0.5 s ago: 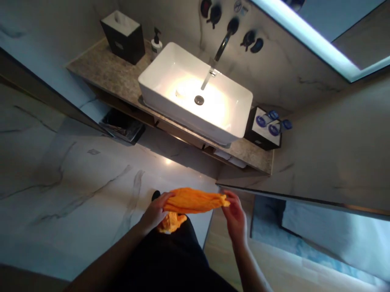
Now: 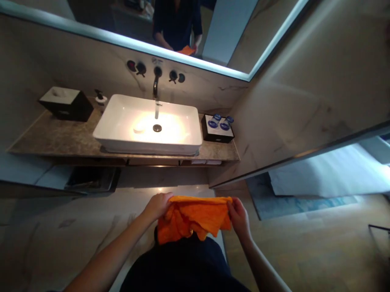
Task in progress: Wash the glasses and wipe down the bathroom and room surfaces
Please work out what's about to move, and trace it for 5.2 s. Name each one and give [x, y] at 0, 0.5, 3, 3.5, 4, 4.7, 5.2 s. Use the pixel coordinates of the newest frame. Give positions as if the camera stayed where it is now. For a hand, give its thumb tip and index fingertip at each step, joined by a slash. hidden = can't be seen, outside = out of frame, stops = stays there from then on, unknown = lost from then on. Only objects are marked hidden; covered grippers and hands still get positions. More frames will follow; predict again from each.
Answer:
orange cleaning cloth: [195, 217] [226, 148] [212, 150] [226, 151] [224, 146] [220, 143] [222, 142]
left hand: [173, 203]/[174, 206] [213, 133]/[212, 129] [209, 126]/[205, 127] unknown
right hand: [227, 201]/[225, 202] [241, 143]/[244, 144] [208, 151]/[208, 147] [226, 149]/[223, 152] [225, 140]/[225, 142] [223, 134]/[218, 137] [225, 134]/[221, 136]

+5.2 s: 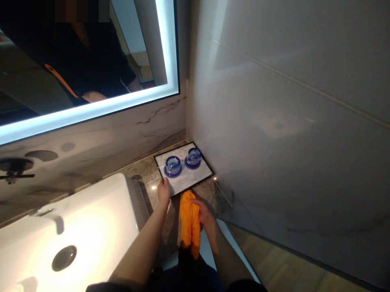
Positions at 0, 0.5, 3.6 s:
orange cleaning cloth: [190, 221] [191, 221] [202, 230]
black box tray with white top and two blue glasses: [183, 169] [185, 168] [174, 185]
left hand: [165, 178]/[168, 179] [171, 180]/[170, 177] [147, 202]/[145, 196]
right hand: [191, 200]/[186, 202] [193, 202]/[188, 199] [197, 235]/[195, 231]

